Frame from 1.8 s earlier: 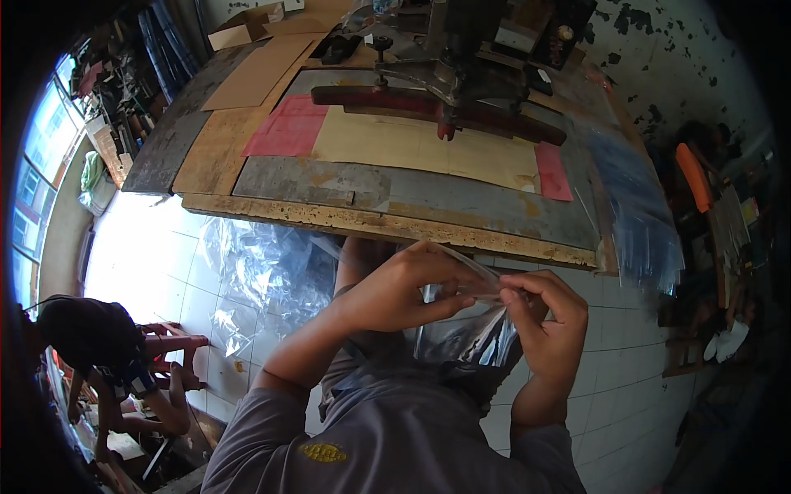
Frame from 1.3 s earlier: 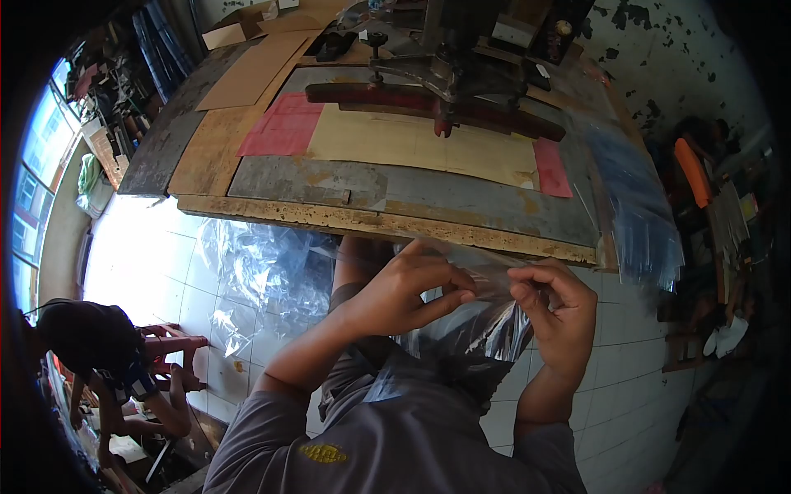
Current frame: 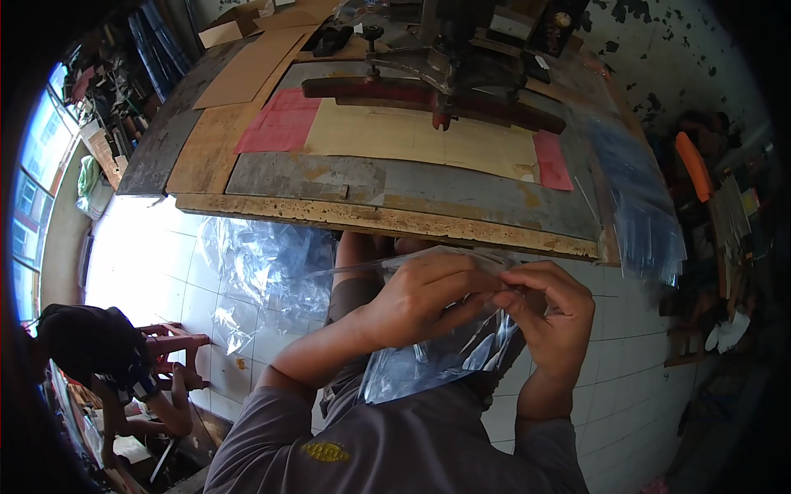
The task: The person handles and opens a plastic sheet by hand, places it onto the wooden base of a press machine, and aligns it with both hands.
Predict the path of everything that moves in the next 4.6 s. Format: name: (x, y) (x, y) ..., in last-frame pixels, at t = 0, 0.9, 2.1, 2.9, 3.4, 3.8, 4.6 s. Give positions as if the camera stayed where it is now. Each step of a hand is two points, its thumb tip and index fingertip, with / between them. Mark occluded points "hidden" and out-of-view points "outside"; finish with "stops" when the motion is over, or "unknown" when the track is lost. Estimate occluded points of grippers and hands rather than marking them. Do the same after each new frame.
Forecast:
clear plastic sheet: (439, 340) (469, 324) (497, 290) (441, 259) (439, 242) (441, 233) (440, 234)
left hand: (482, 301)/(492, 285) (478, 289)/(476, 273) (402, 233)/(389, 225) (373, 182)/(371, 152) (369, 183)/(369, 155) (367, 184)/(369, 162) (371, 184)/(371, 165)
right hand: (493, 299)/(506, 274) (514, 281)/(521, 268) (626, 251)/(626, 246) (532, 191)/(533, 182) (528, 185)/(528, 184) stops

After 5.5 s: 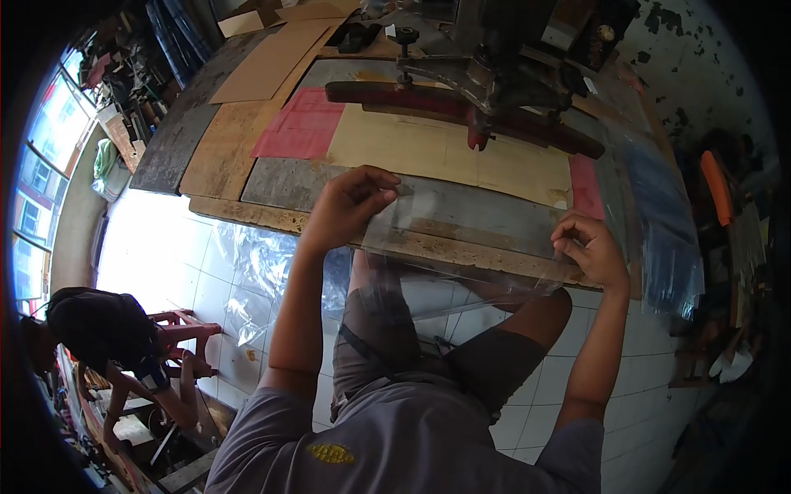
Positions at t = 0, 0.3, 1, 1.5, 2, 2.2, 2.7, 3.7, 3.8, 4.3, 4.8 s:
clear plastic sheet: (463, 266) (463, 268) (462, 266) (465, 268) (466, 278) (468, 279) (473, 282) (475, 276) (474, 273) stops
right hand: (555, 245)/(555, 240) (559, 242)/(562, 243) (559, 237)/(563, 242) (561, 240)/(574, 244) (565, 241)/(580, 243) (570, 240)/(584, 242) (580, 243)/(602, 240) (592, 238)/(601, 230) (589, 233)/(599, 228) (569, 222)/(581, 223) (564, 220)/(577, 221)

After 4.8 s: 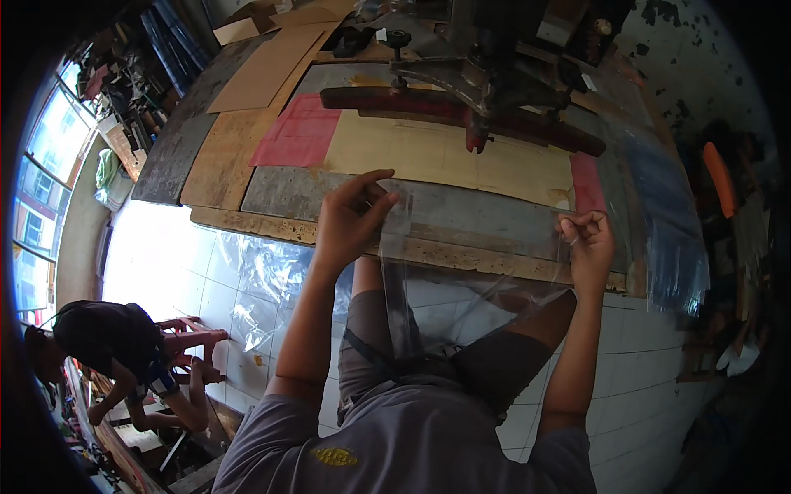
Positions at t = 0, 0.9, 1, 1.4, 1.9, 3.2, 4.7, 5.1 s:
clear plastic sheet: (477, 272) (463, 246) (463, 244) (465, 245) (468, 250) (468, 228) (477, 209) (477, 208)
left hand: (393, 199)/(390, 178) (396, 145)/(405, 139) (395, 147)/(404, 142) (405, 161)/(409, 147) (396, 172)/(402, 171) (399, 184)/(412, 159) (395, 173)/(413, 148) (392, 174)/(413, 147)
right hand: (566, 221)/(579, 221) (552, 174)/(553, 165) (552, 174)/(551, 163) (550, 174)/(546, 161) (542, 182)/(552, 170) (554, 203)/(548, 168) (558, 173)/(550, 164) (557, 172)/(550, 162)

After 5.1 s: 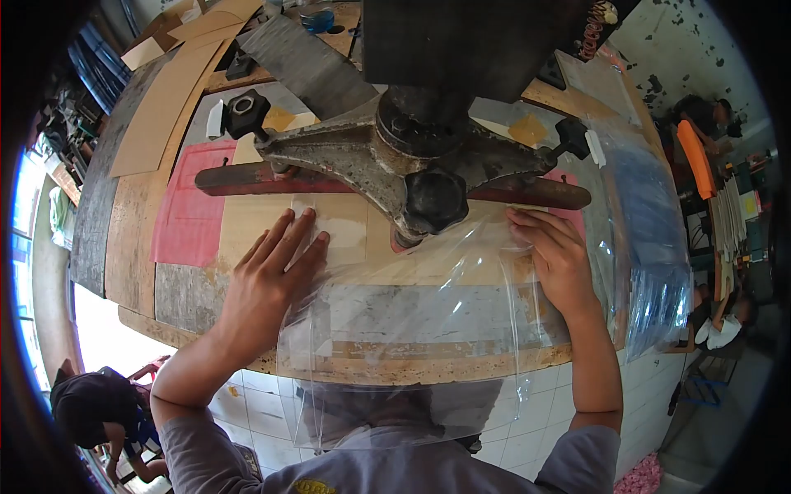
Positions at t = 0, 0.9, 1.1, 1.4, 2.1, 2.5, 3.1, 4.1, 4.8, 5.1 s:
clear plastic sheet: (414, 321) (399, 327) (398, 328) (397, 327) (396, 327) (399, 326) (404, 330) (406, 329) (401, 339) (410, 331)
left hand: (298, 277)/(319, 236) (302, 274)/(313, 237) (303, 275)/(313, 239) (302, 275)/(313, 237) (304, 273)/(314, 236) (305, 268)/(313, 237) (300, 271)/(312, 238) (302, 270)/(311, 238) (308, 277)/(314, 262) (296, 288)/(311, 275)
right hand: (530, 238)/(521, 227) (534, 242)/(518, 229) (534, 241)/(517, 228) (534, 241)/(518, 228) (535, 242)/(519, 227) (531, 240)/(517, 227) (532, 241)/(516, 229) (530, 242)/(516, 226) (528, 248)/(521, 233) (528, 267)/(527, 253)

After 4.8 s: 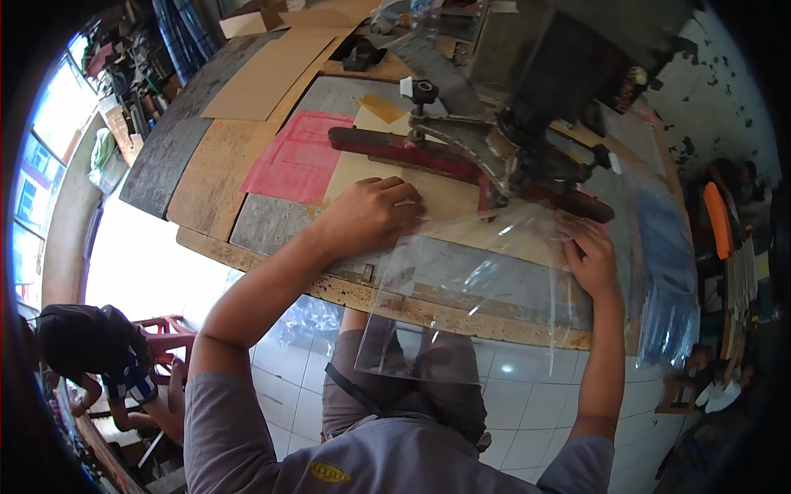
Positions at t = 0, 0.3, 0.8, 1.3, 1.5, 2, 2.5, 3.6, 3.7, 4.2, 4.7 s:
clear plastic sheet: (470, 290) (479, 284) (485, 282) (482, 291) (484, 293) (484, 290) (479, 281) (481, 290) stops
left hand: (411, 223)/(420, 212) (400, 228)/(416, 220) (391, 243)/(406, 222) (374, 262)/(392, 239) stops
right hand: (569, 238)/(565, 225) (569, 249)/(569, 238) (563, 277)/(571, 250) (566, 304)/(571, 287) (571, 306)/(573, 295) stops

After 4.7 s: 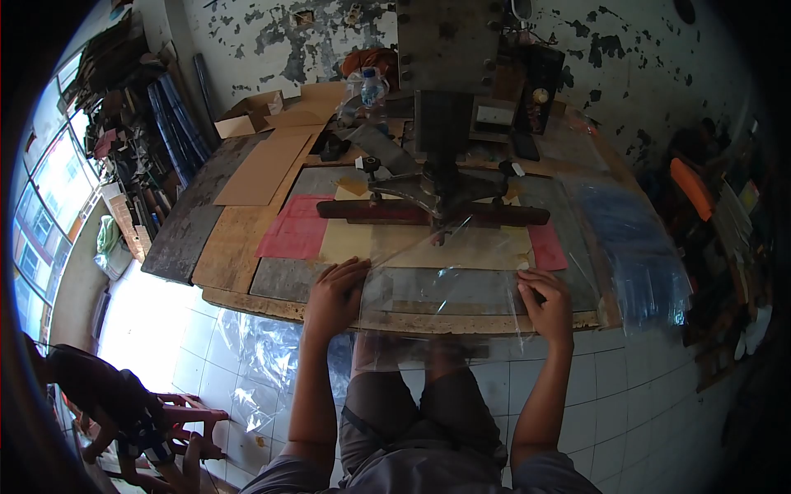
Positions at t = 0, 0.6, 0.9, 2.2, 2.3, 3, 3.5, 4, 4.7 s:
clear plastic sheet: (441, 290) (441, 289) (440, 290) (438, 291) (438, 292) (432, 292) (437, 293) (441, 308) (435, 301)

